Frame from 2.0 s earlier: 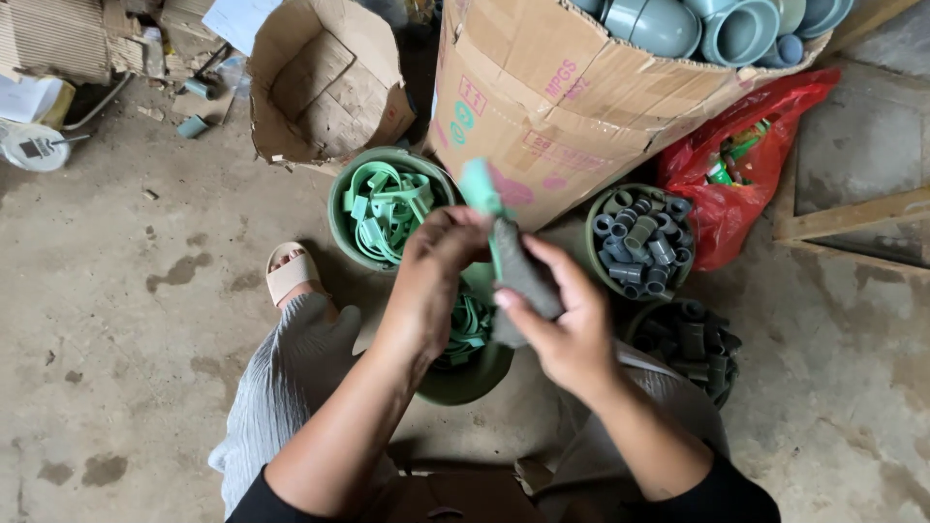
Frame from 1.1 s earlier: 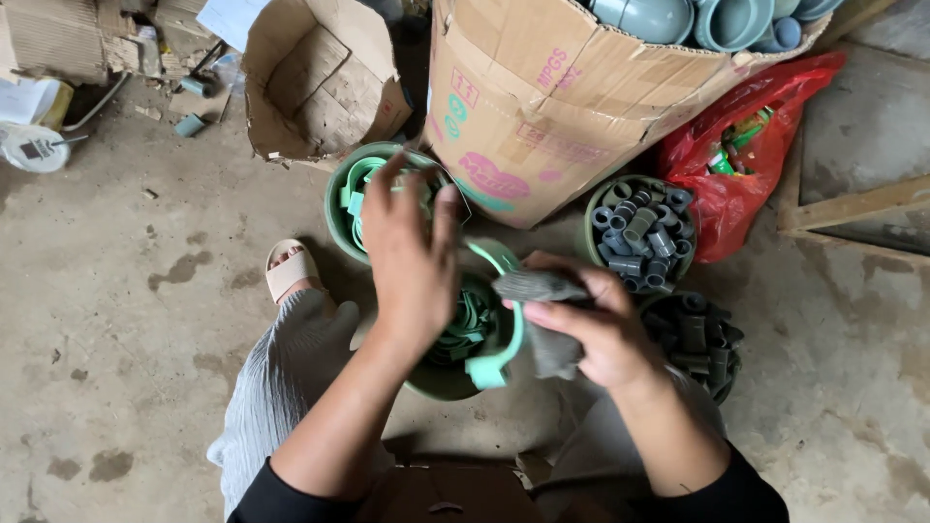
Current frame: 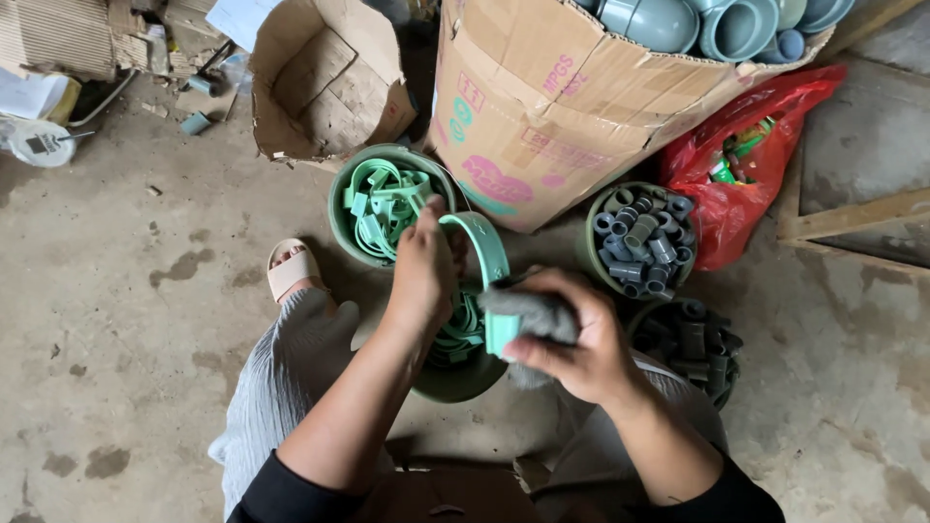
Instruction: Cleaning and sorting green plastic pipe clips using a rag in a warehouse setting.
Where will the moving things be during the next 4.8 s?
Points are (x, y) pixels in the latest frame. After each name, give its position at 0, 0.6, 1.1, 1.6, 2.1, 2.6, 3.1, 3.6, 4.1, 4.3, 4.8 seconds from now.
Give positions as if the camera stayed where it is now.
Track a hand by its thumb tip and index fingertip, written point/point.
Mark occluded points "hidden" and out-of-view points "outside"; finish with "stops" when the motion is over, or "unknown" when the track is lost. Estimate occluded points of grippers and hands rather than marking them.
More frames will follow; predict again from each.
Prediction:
grey rag: (535, 323) (563, 289) (580, 282) (537, 243) (547, 241) (579, 271) (556, 298) (587, 276) (579, 283) stops
green plastic pipe clip: (488, 259) (482, 221) (517, 269) (495, 293) (470, 266) (511, 296) (447, 257) (330, 246) (376, 181) (399, 189) (399, 189)
left hand: (439, 197)/(464, 234) (395, 192)/(431, 226) (523, 238)/(499, 260) (482, 223)/(486, 259) (450, 218)/(456, 252) (498, 242)/(504, 255) (391, 179)/(403, 215) (320, 247)/(314, 239) (356, 192)/(348, 162) (339, 173)/(343, 159) (370, 186)/(366, 167)
right hand: (507, 352)/(512, 299) (526, 284)/(546, 269) (537, 278)/(566, 263) (534, 270)/(539, 232) (558, 245)/(558, 223) (589, 242)/(565, 250) (539, 284)/(546, 277) (572, 265)/(579, 263) (565, 278)/(570, 265) stops

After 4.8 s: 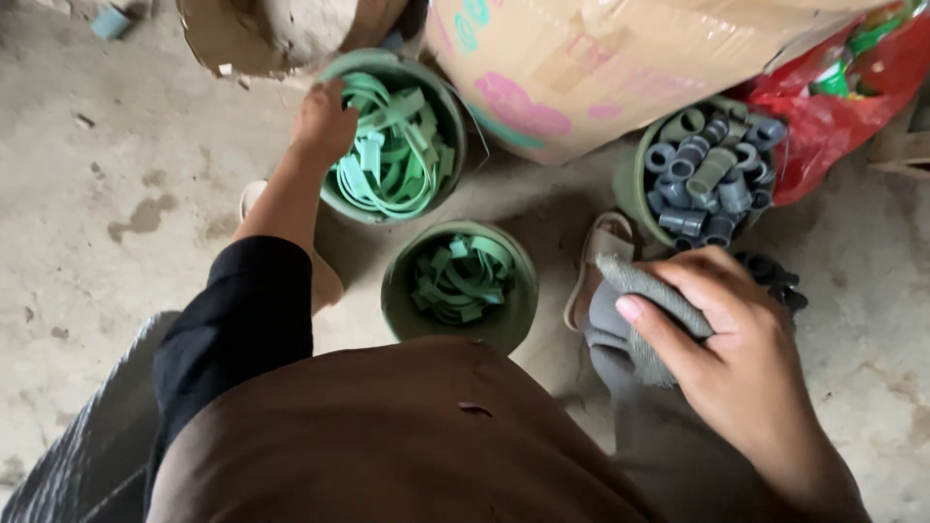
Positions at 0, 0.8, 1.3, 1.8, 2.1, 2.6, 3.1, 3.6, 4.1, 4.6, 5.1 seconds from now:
grey rag: (651, 308) (678, 306) (641, 305) (594, 327) (611, 292) (674, 277) (731, 297) (623, 307) (597, 301) (597, 338) (599, 415)
green plastic pipe clip: hidden (458, 280) (504, 291) (534, 379) (546, 382) (568, 380) (628, 341) (592, 270) (580, 260) (574, 244) (553, 432)
left hand: (347, 111)/(340, 83) (474, 311)/(473, 312) (507, 279)/(516, 303) (532, 313)/(544, 316) (552, 337)/(560, 342) (581, 349)/(587, 388) (605, 369)/(590, 392) (574, 314)/(566, 330) (569, 295)/(580, 301) (566, 253)/(585, 222) (604, 310)/(593, 305)
right hand: (633, 303)/(635, 280) (658, 300)/(662, 271) (643, 294)/(643, 262) (539, 347)/(557, 305) (563, 289)/(588, 270) (637, 276)/(650, 256) (801, 230)/(726, 247) (645, 321)/(653, 241) (621, 322)/(629, 258) (592, 330)/(587, 275) (551, 373)/(545, 342)

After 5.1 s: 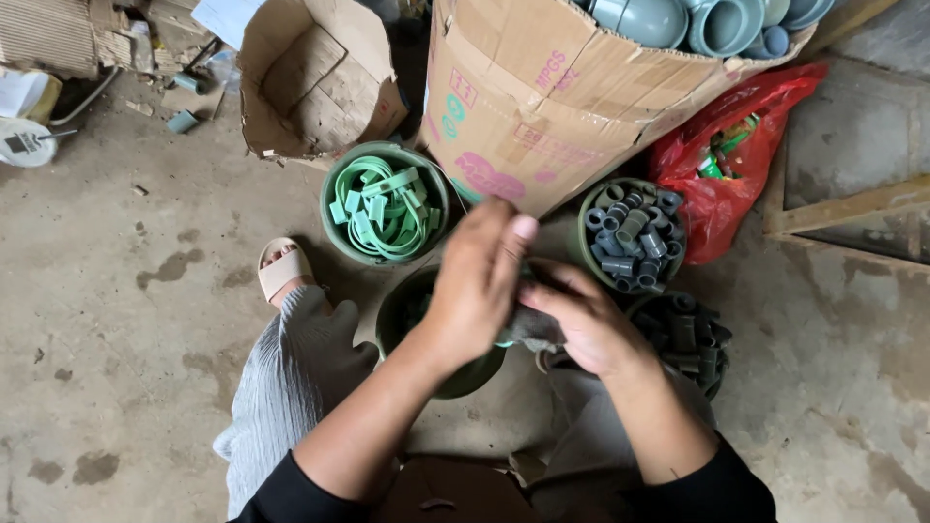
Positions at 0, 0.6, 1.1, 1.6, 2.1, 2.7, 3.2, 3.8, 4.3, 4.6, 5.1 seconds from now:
grey rag: (535, 320) (541, 309) (557, 303) (558, 252) (539, 272) (594, 253) (592, 248) (594, 221) (537, 227) (514, 233) (499, 244)
green plastic pipe clip: (504, 323) (501, 269) (536, 287) (513, 233) (485, 217) (506, 336) (558, 267) (499, 302) (481, 290) (468, 289) (461, 301)
left hand: (522, 220)/(522, 237) (463, 211)/(475, 230) (496, 191)/(512, 242) (437, 181)/(459, 215) (445, 196)/(470, 237) (551, 230)/(557, 265) (540, 242)/(519, 228) (486, 210)/(499, 225) (494, 223)/(506, 228) (477, 217)/(496, 215) (481, 224)/(508, 222)
right hand: (503, 290)/(500, 276) (509, 320)/(518, 291) (537, 310)/(527, 284) (553, 261)/(554, 244) (518, 288)/(534, 250) (535, 265)/(578, 235) (539, 254)/(567, 245) (575, 252)/(584, 233) (524, 268)/(526, 225) (503, 273)/(500, 228) (513, 258)/(491, 231)

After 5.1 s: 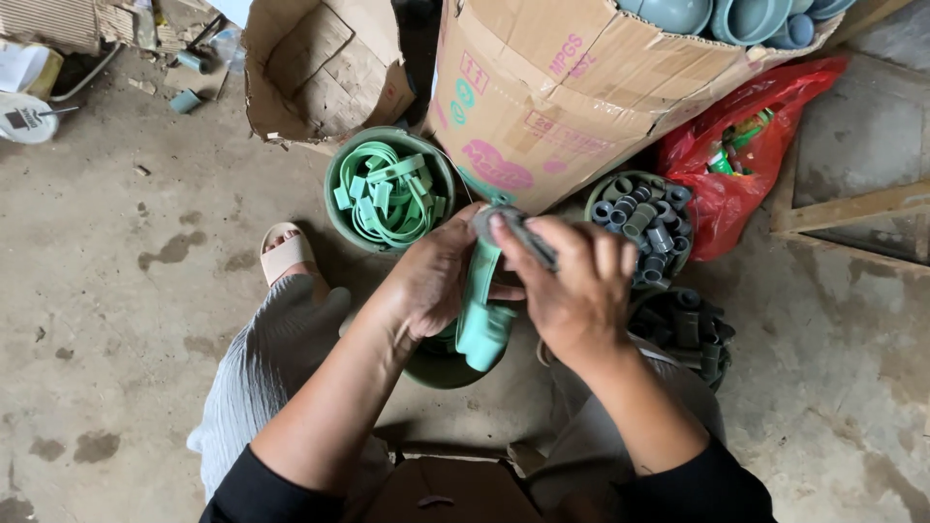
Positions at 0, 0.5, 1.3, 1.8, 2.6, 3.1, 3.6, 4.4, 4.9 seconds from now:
grey rag: (511, 232) (486, 269) (514, 334) (553, 265) (555, 276) (564, 263) (577, 265) (513, 231) (559, 220)
green plastic pipe clip: (478, 291) (465, 285) (450, 291) (374, 280) (395, 168) (390, 162) stops
green plastic pipe clip: hidden hidden hidden hidden hidden hidden (436, 322) (503, 252) (502, 225)
left hand: (493, 211)/(519, 210) (474, 192)/(500, 199) (469, 186)/(486, 199) (341, 201)/(346, 208) (374, 169)/(367, 149) (412, 192)/(399, 174) (441, 347)/(438, 338) (488, 256)/(492, 290) (463, 231)/(464, 269)
right hand: (525, 247)/(503, 219) (490, 286)/(461, 270) (515, 331)/(494, 333) (564, 271)/(551, 248) (563, 283)/(548, 263) (574, 272)/(562, 250) (580, 271)/(568, 248) (535, 235)/(516, 219) (574, 202)/(556, 188)

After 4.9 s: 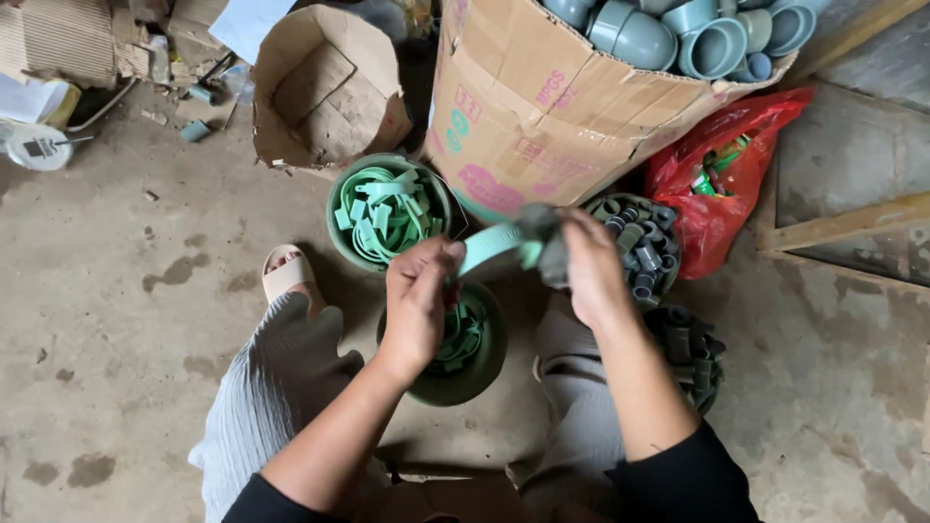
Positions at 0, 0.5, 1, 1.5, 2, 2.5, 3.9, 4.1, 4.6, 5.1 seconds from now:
grey rag: (546, 240) (563, 259) (574, 246) (563, 250) (575, 245) (542, 245) (518, 285) (527, 282) (569, 274) (538, 258)
green plastic pipe clip: (491, 244) (510, 260) (546, 275) (550, 268) (549, 265) (535, 234) (476, 244) (509, 254) (535, 280) (479, 232)
left hand: (453, 249)/(455, 285) (463, 236)/(465, 216) (537, 280)/(527, 306) (525, 279)/(515, 312) (519, 264)/(516, 301) (515, 265)/(508, 297) (463, 216)/(482, 209) (472, 213)/(468, 226) (495, 234)/(487, 257) (438, 205)/(442, 246)
right hand: (560, 222)/(543, 210) (555, 285)/(553, 252) (579, 206)/(579, 225) (569, 217)/(561, 229) (593, 199)/(582, 214) (549, 235)/(539, 209) (484, 298)/(483, 273) (500, 291)/(509, 294) (580, 236)/(564, 260) (531, 282)/(522, 254)

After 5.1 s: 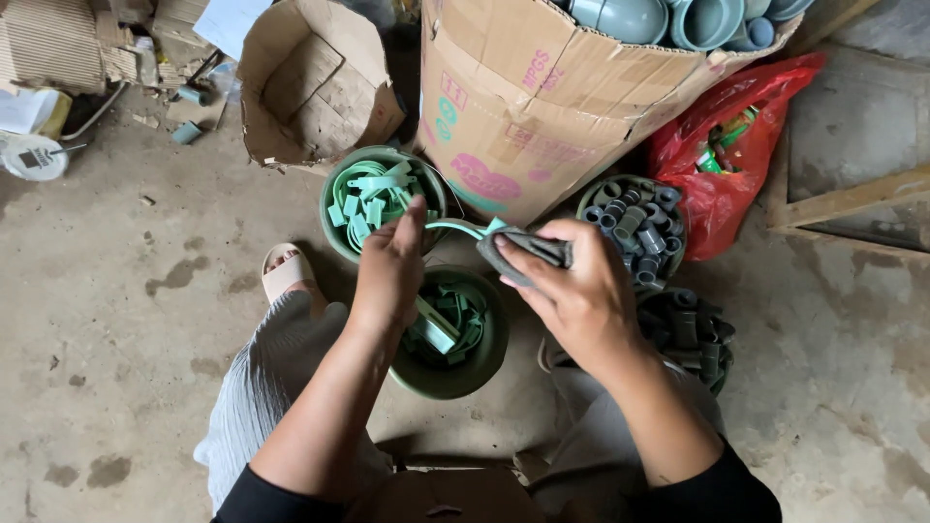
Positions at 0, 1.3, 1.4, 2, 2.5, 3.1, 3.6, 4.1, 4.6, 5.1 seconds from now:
grey rag: (520, 253) (625, 225) (629, 224) (602, 236) (596, 236) (588, 236) (539, 257) (555, 253) (565, 244) (517, 272)
green plastic pipe clip: (448, 232) (414, 273) (405, 292) (388, 209) stops
green plastic pipe clip: hidden hidden hidden hidden (451, 329) (459, 290) (467, 288) (506, 279) (491, 262) (472, 216)
left hand: (417, 202)/(424, 244) (425, 264)/(424, 282) (413, 289)/(412, 297) (385, 217)/(394, 205) (464, 333)/(456, 331) (465, 273)/(473, 287) (459, 264)/(471, 267) (505, 289)/(495, 302) (524, 307)/(501, 308) (477, 249)/(466, 260)
right hand: (514, 277)/(503, 250) (586, 209)/(612, 202) (591, 207)/(611, 203) (570, 225)/(585, 220) (573, 230)/(587, 231) (562, 226)/(575, 223) (507, 277)/(519, 236) (556, 222)/(552, 237) (551, 223)/(547, 229) (491, 261)/(505, 236)

